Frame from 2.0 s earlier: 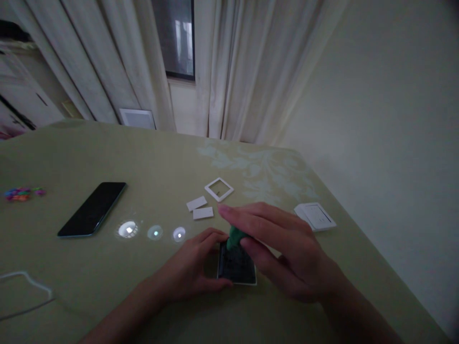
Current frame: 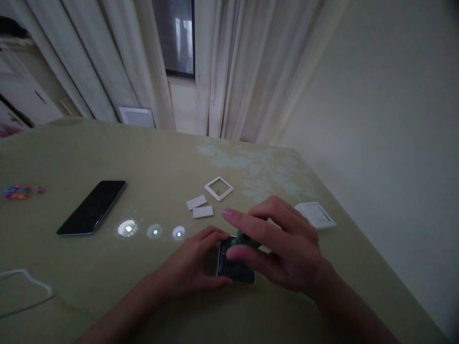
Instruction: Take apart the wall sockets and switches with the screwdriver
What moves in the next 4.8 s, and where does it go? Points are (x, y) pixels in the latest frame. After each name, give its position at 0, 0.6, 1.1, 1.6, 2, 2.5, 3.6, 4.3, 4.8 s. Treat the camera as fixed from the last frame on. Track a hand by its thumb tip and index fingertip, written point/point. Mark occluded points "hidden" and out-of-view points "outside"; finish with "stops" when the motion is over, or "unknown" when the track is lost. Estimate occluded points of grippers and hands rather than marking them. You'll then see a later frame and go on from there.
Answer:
left hand: (230, 282)/(236, 244) (230, 281)/(233, 246) (230, 281)/(235, 243) (231, 282)/(235, 245) (231, 281)/(236, 244) (231, 282)/(235, 246) (229, 281)/(234, 247) (230, 276)/(232, 244) (228, 272)/(232, 241)
right hand: (243, 241)/(223, 212) (238, 244)/(219, 209) (246, 239)/(225, 207) (241, 238)/(225, 209) (241, 239)/(225, 201) (234, 239)/(223, 208) (232, 239)/(234, 229) (243, 241)/(235, 240) (233, 237)/(232, 237)

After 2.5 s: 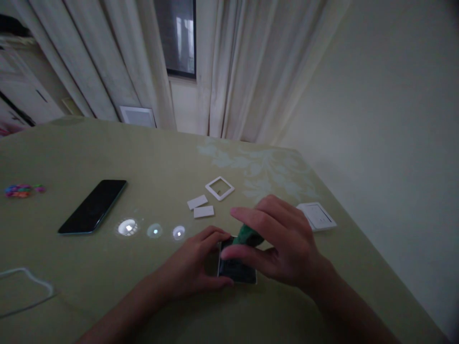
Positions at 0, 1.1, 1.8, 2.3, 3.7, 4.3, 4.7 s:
green-handled screwdriver: (245, 236) (241, 239) (237, 236) (234, 235) (239, 236) (279, 208) (273, 214)
white switch box with dark inner plate: (237, 263) (236, 263) (236, 267) (236, 264) (236, 267) (242, 271) (248, 269)
left hand: (231, 282)/(236, 247) (230, 281)/(235, 247) (231, 277)/(232, 244) (229, 272)/(233, 241) (227, 272)/(231, 240) (233, 265)/(232, 242) (221, 191)/(219, 185)
right hand: (237, 240)/(225, 208) (234, 240)/(236, 229) (244, 242)/(236, 241) (235, 238)/(233, 238) (239, 232)/(238, 224) (278, 214)/(283, 223) (271, 218)/(270, 227)

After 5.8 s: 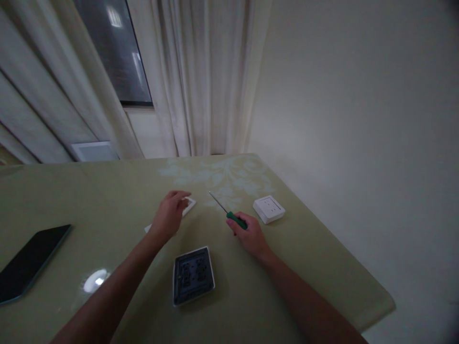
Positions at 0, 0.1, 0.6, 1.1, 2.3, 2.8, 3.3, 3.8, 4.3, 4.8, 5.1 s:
green-handled screwdriver: (230, 215) (230, 215) (228, 215) (229, 216) (227, 214) (228, 214) (229, 214) (230, 214) (235, 217) (208, 218) (199, 216)
white switch box with dark inner plate: (193, 276) (193, 276) (193, 276) (193, 276) (203, 278) (203, 267) (201, 273) (200, 268) (195, 265) (188, 266) (186, 266)
left hand: (186, 200)/(190, 198) (185, 213)/(190, 212) (200, 254)/(209, 254) (203, 260)/(208, 266) (214, 266)/(209, 270) (215, 282)/(208, 279) (207, 293)/(211, 249) (210, 293)/(213, 245) (202, 291)/(207, 241) (191, 290)/(195, 240) (185, 288)/(194, 242)
right hand: (227, 219)/(229, 226) (227, 219)/(230, 226) (226, 220)/(230, 227) (226, 220)/(229, 227) (225, 218)/(228, 224) (226, 218)/(229, 225) (226, 218)/(230, 225) (232, 220)/(231, 215) (246, 214)/(249, 208) (205, 201)/(208, 195) (195, 201)/(194, 196)

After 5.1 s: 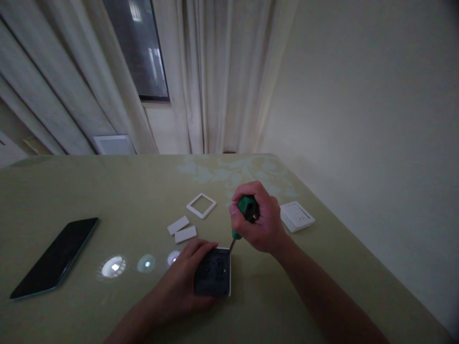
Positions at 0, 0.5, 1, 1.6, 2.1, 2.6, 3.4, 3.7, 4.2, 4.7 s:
green-handled screwdriver: (240, 226) (232, 225) (232, 224) (223, 240) (231, 245) (229, 247) (223, 240) (226, 245) (222, 244) (229, 245)
right hand: (232, 207)/(234, 203) (219, 222)/(221, 219) (220, 222)/(221, 218) (215, 254)/(202, 224) (219, 247)/(212, 217) (223, 245)/(209, 224) (227, 243)/(209, 212) (221, 258)/(211, 215) (227, 242)/(206, 217) (216, 253)/(209, 219)

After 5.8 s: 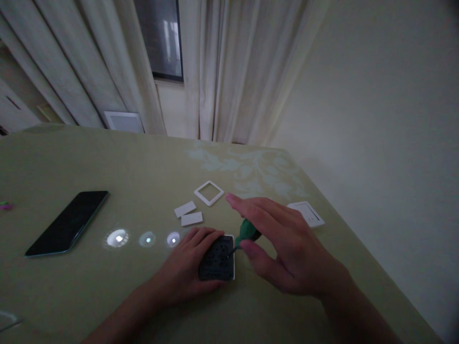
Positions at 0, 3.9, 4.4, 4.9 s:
green-handled screwdriver: (244, 236) (253, 236) (265, 237) (264, 270)
white switch box with dark inner plate: (217, 258) (221, 270) (231, 281) (228, 264)
left hand: (220, 277)/(227, 237) (206, 229)/(204, 220) (221, 312)/(232, 242) (218, 294)/(209, 228)
right hand: (242, 241)/(226, 202) (230, 275)/(238, 244) (244, 274)/(244, 246) (244, 320)/(246, 225)

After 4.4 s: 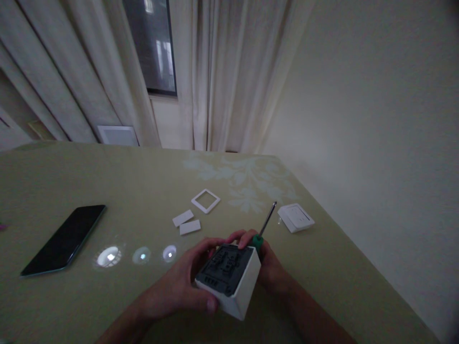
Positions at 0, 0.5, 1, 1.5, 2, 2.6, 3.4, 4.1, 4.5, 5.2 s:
green-handled screwdriver: (259, 238) (260, 268) (277, 301) (275, 299) (270, 298) (264, 286) (230, 286) (253, 224) (251, 225) (248, 226)
white switch box with dark inner plate: (229, 278) (226, 264) (230, 268) (230, 267) (230, 266) (228, 260) (208, 270) (212, 272) stops
left hand: (221, 309)/(229, 245) (218, 297)/(207, 234) (218, 295)/(202, 241) (224, 290)/(207, 239) (221, 286)/(209, 240) (225, 283)/(212, 236) (189, 225)/(180, 221) (212, 251)/(222, 249) (208, 253)/(222, 254) outside
right hand: (241, 274)/(240, 248) (243, 316)/(241, 229) (247, 313)/(242, 230) (246, 309)/(241, 231) (243, 306)/(243, 229) (237, 301)/(236, 233) (221, 311)/(216, 243) (243, 229)/(240, 229) (242, 231)/(239, 232) (240, 229)/(243, 239)

